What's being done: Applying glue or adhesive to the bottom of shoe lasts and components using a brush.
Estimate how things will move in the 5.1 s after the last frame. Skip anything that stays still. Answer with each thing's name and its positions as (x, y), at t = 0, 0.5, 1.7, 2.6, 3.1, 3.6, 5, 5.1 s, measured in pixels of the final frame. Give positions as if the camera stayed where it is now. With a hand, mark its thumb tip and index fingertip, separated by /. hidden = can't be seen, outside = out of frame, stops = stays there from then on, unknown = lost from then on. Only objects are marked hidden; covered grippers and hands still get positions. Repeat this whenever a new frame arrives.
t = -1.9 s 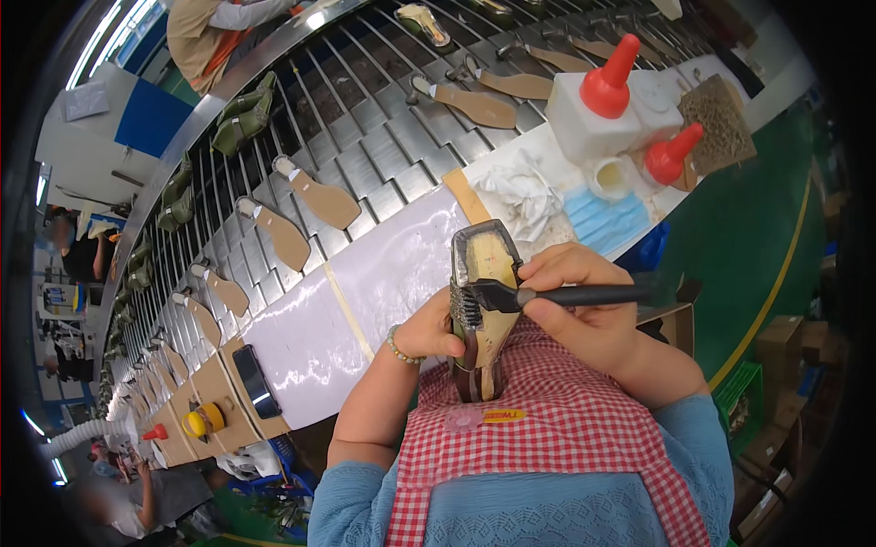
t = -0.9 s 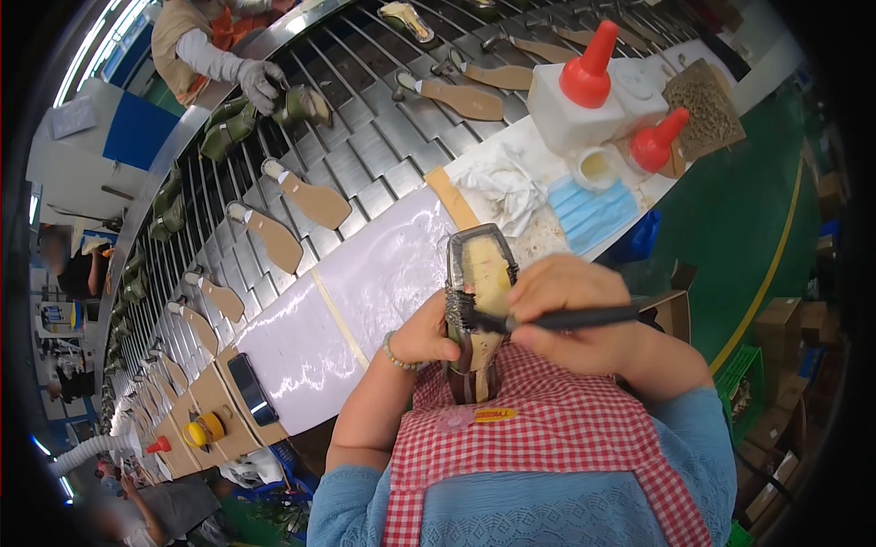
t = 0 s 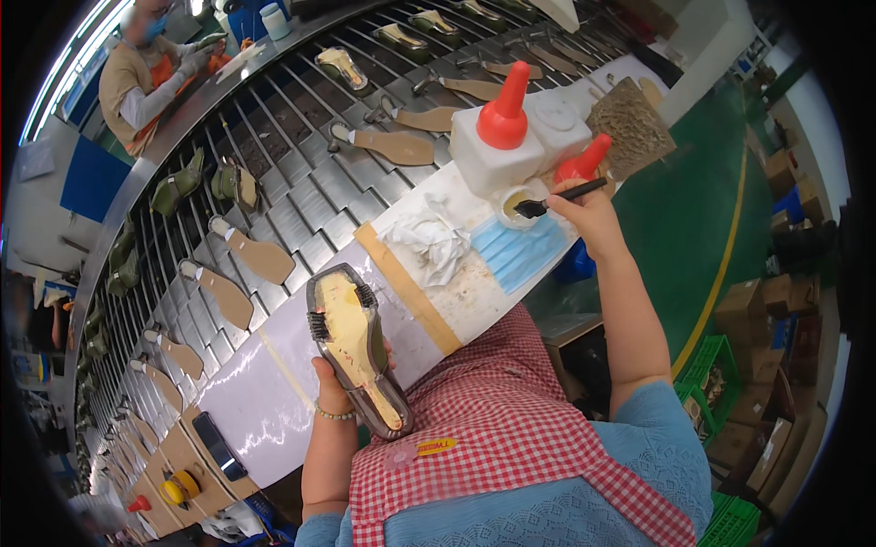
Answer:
black glue brush: (561, 196) (571, 192) (469, 392) (481, 330) (428, 330) (420, 353) (463, 310) (466, 298)
shoe on green last: (359, 350) (378, 343) (409, 362) (322, 355) (349, 390) (352, 394) (201, 215) (207, 156)
left hand: (302, 361)/(372, 319) (318, 334)/(396, 313) (365, 350)/(427, 336) (354, 381)/(332, 327) (396, 406)/(327, 370) (404, 415)/(326, 381) (190, 230)/(203, 203) (211, 164)/(213, 148)
right hand: (551, 199)/(553, 194) (592, 190)/(579, 194) (456, 420)/(454, 401) (477, 346)/(471, 325) (414, 342)/(414, 328) (405, 361)/(405, 351) (453, 321)/(453, 307) (456, 309)/(456, 296)

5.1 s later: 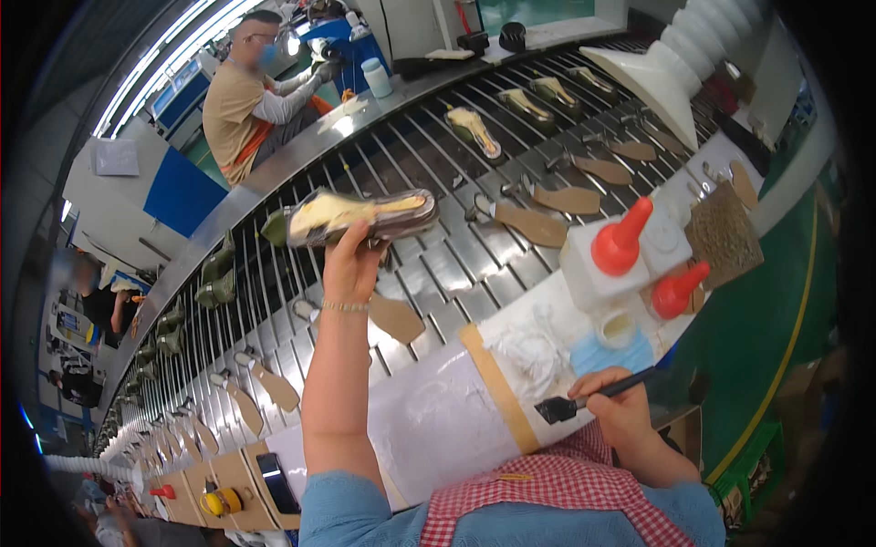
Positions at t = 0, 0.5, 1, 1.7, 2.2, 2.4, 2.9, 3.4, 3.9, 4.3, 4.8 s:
black glue brush: (597, 394) (597, 349) (593, 355) (651, 321) (629, 327) (628, 329) (634, 329) (547, 476) (509, 504) (502, 520) (516, 472)
shoe on green last: (361, 219) (423, 154) (440, 163) stops
shoe on green last: (358, 231) (358, 231) (358, 229) (375, 411) (393, 430) (390, 412) (407, 466) (465, 473) (462, 482) (460, 484) (421, 466)
left hand: (358, 223)/(357, 205) (413, 158)/(405, 147) (380, 253)/(356, 223) (335, 353)/(349, 354) (406, 440)/(403, 418) (406, 431)/(397, 401) (452, 478)/(405, 426) (484, 467)/(438, 435) (476, 476)/(440, 456) (476, 479)/(438, 457) (427, 499)/(432, 449)
right hand: (587, 402)/(588, 391) (592, 359)/(590, 350) (590, 364)/(588, 352) (641, 334)/(651, 320) (622, 338)/(629, 325) (621, 337)/(627, 325) (644, 319)/(634, 330) (554, 482)/(550, 462) (493, 509)/(496, 497) (485, 521)/(489, 515) (529, 471)/(522, 460)

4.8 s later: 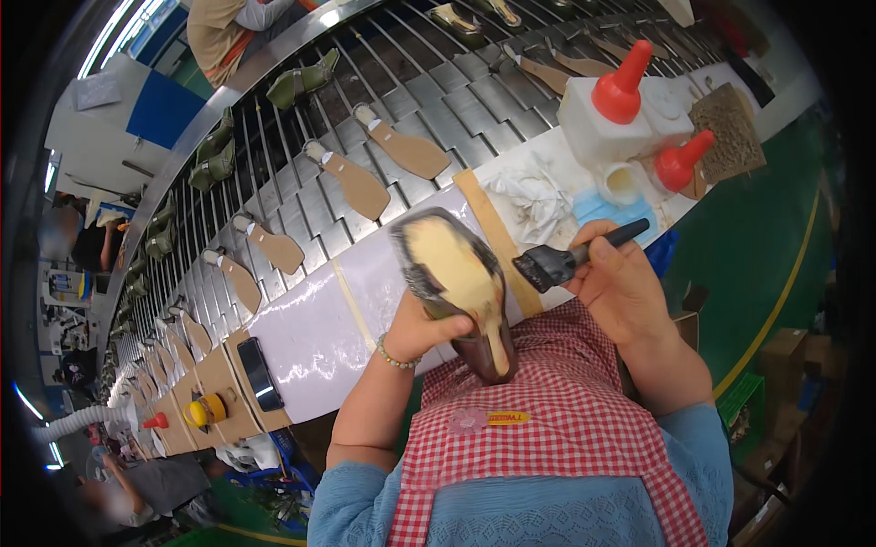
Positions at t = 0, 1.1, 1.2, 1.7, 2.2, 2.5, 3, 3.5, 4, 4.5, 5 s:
black glue brush: (580, 253) (571, 313) (571, 318) (665, 220) (631, 187) (643, 197) (659, 215) (537, 355) (531, 369) (522, 392) (519, 307)
shoe on green last: (456, 290) (501, 326) (501, 326) (485, 321) (415, 308) (422, 308) (458, 302) (461, 321) (454, 327) (448, 332) (395, 354)
left hand: (469, 324)/(468, 269) (502, 371)/(519, 314) (501, 371)/(519, 313) (475, 348)/(493, 303) (363, 292)/(428, 279) (369, 288)/(435, 280) (417, 269)/(465, 260) (437, 294)/(470, 282) unknown
right hand: (596, 248)/(585, 239) (547, 324)/(556, 302) (546, 331)/(555, 309) (647, 225)/(653, 210) (624, 194)/(631, 185) (648, 188)/(645, 193) (684, 217)/(665, 205) (517, 371)/(520, 351) (508, 387)/(512, 369) (504, 409)/(507, 391) (506, 311)/(506, 295)

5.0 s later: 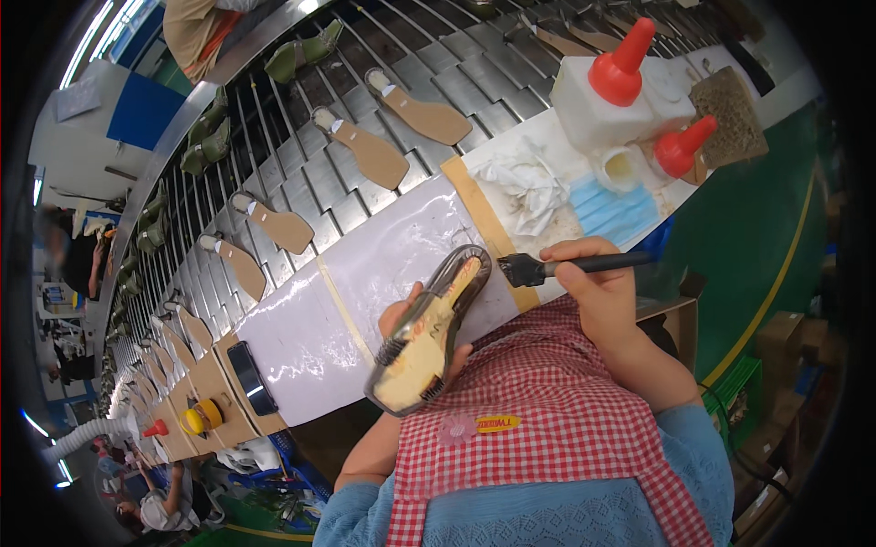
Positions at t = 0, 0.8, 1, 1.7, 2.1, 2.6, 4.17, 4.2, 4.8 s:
black glue brush: (572, 267) (513, 299) (500, 305) (510, 296) (591, 259) (602, 185) (626, 177) (625, 178) (641, 184)
shoe on green last: (430, 331) (434, 341) (432, 345) (409, 335) (294, 112) (382, 4) (394, 12) stops
shoe on green last: (304, 52) (304, 52) (304, 52) (304, 52) (304, 52) (304, 52) (273, 232) (278, 236) (367, 291)
left hand: (470, 344)/(419, 295) (475, 359)/(413, 317) (473, 363)/(411, 320) (444, 350)/(410, 307) (294, 140)/(281, 114) (385, 20)/(378, 6) (272, 240)/(260, 202) (283, 249)/(265, 209) (424, 295)/(368, 246)
right hand: (559, 271)/(557, 255) (492, 309)/(493, 297) (484, 315)/(484, 305) (492, 311)/(489, 295) (580, 272)/(576, 254) (599, 196)/(595, 183) (620, 185)/(629, 175) (618, 187)/(626, 176) (639, 179)/(635, 177)

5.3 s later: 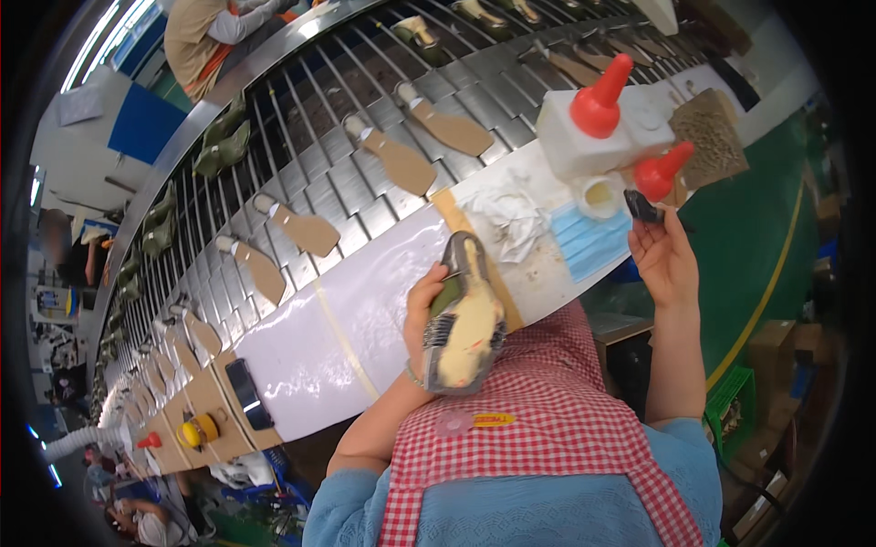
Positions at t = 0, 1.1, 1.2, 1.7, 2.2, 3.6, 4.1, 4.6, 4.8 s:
black glue brush: (643, 208) (526, 367) (530, 350) (530, 303) (529, 348) (625, 215) (614, 284) (503, 396) (502, 412)
shoe on green last: (463, 315) (466, 322) (453, 323) (440, 335) (450, 346) (408, 334) (433, 337) (433, 357) (436, 360)
left hand: (476, 312)/(440, 279) (470, 319)/(442, 291) (464, 322)/(429, 285) (420, 358)/(461, 307) (420, 384)/(475, 319) (351, 341)/(425, 298) (379, 314)/(456, 311) (397, 334)/(465, 322) (400, 337)/(466, 328)
right hand: (669, 213)/(655, 213) (506, 370)/(508, 351) (517, 361)/(516, 340) (520, 309)/(517, 290) (499, 370)/(501, 349) (633, 206)/(624, 208) (621, 286)/(608, 272) (478, 406)/(483, 390) (478, 424)/(481, 409)

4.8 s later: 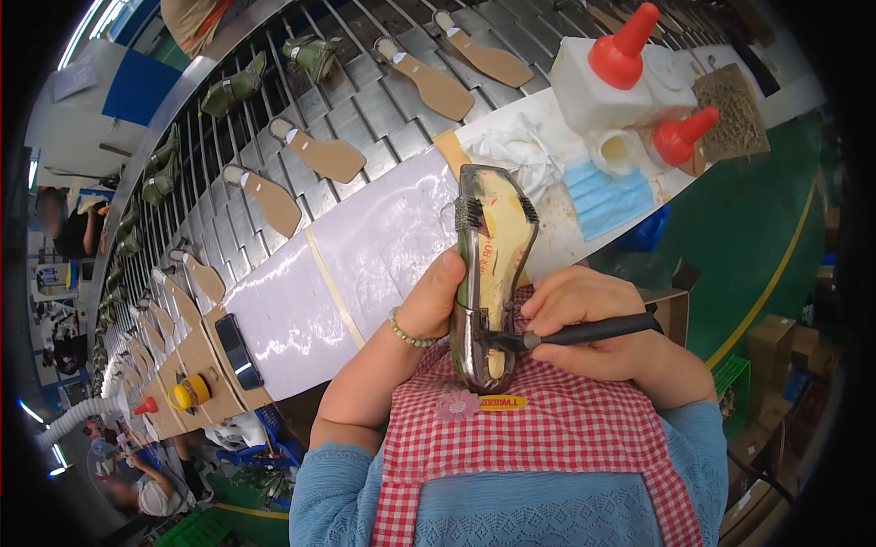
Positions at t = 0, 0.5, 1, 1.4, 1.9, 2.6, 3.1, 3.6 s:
black glue brush: (568, 334) (560, 349) (567, 242) (528, 252) (519, 271) (528, 237) (558, 239) (623, 222)
shoe on green last: (491, 276) (487, 280) (425, 297) (439, 313) (435, 311) (413, 298) (370, 268) (294, 132)
left hand: (448, 251)/(511, 252) (438, 252)/(505, 252) (448, 301)/(410, 269) (454, 304)/(423, 289) (452, 304)/(421, 289) (413, 273)/(389, 268) (388, 276)/(375, 244) (230, 141)/(278, 99)
right hand: (539, 350)/(547, 330) (535, 362)/(539, 345) (559, 247)/(558, 229) (513, 259)/(517, 247) (502, 284)/(504, 272) (492, 259)/(489, 252) (544, 243)/(537, 232) (608, 225)/(609, 211)

